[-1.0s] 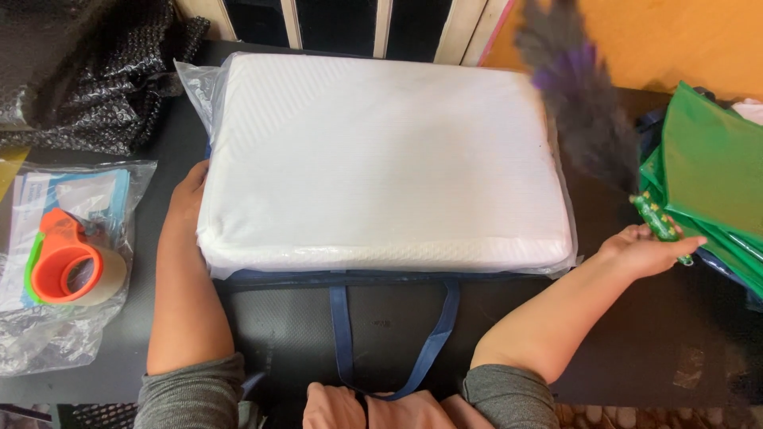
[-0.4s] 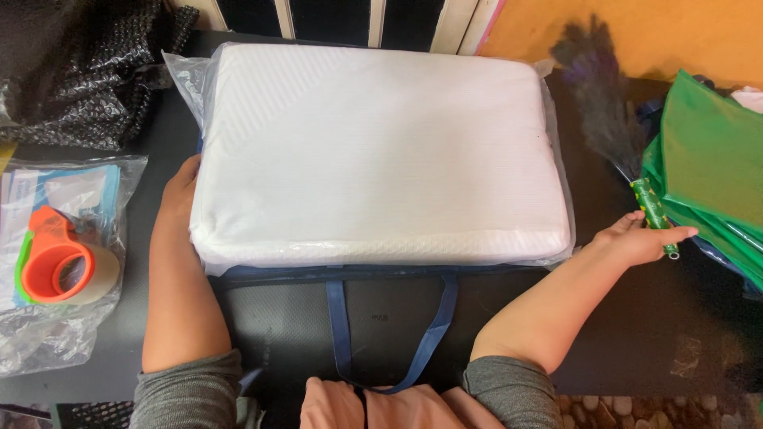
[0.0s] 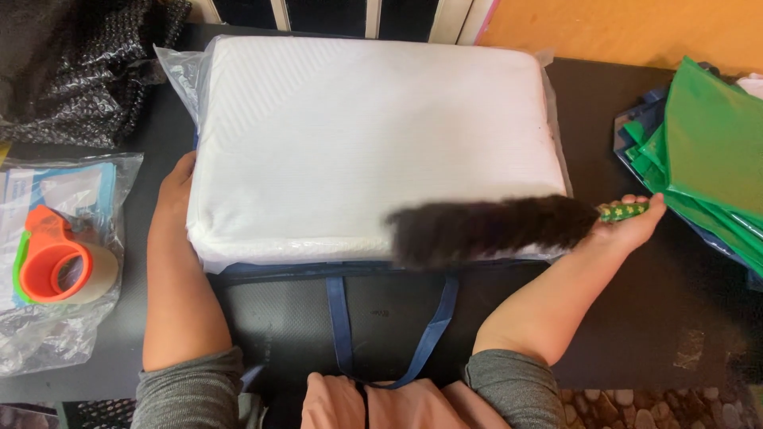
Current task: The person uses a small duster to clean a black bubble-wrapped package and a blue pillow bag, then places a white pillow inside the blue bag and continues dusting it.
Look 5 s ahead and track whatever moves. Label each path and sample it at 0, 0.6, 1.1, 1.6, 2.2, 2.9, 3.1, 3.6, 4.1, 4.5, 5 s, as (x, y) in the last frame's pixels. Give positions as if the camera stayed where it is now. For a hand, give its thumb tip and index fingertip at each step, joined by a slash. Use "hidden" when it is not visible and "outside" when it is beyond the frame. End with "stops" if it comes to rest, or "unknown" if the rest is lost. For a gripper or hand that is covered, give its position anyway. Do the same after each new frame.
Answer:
black feather duster with green flowered handle: (522, 224) (561, 39) (478, 47) (345, 49) (338, 34) (252, 101) (208, 165) (173, 205) (173, 181) (238, 72) (585, 57)
left hand: (215, 167)/(210, 154) (208, 156)/(209, 149) (205, 155)/(212, 145) (197, 148)/(203, 148) (197, 147)/(203, 147) (58, 163)/(90, 143) (37, 178)/(70, 158) (33, 179)/(69, 161) (39, 178)/(74, 163) (47, 169)/(78, 158) (185, 148)/(197, 150)
right hand: (662, 200)/(643, 209) (612, 124)/(629, 110) (492, 46)/(495, 38) (420, 76)/(426, 71) (416, 75)/(418, 69) (380, 178)/(388, 159) (292, 191)/(293, 170) (261, 226)/(251, 212) (254, 224)/(243, 210) (289, 144)/(283, 127) (632, 161)/(652, 123)

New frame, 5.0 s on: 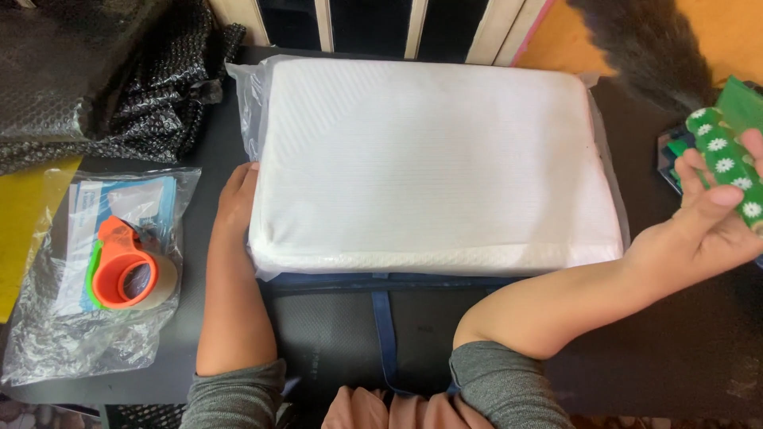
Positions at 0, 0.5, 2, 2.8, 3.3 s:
black feather duster with green flowered handle: (677, 83) (701, 252) hidden (578, 321) (649, 344)
left hand: (255, 163)/(261, 164) (257, 160)/(267, 168) (253, 172)/(268, 182) (261, 179)/(271, 177) (259, 178)/(269, 175)
right hand: (734, 185)/(748, 147) outside unknown

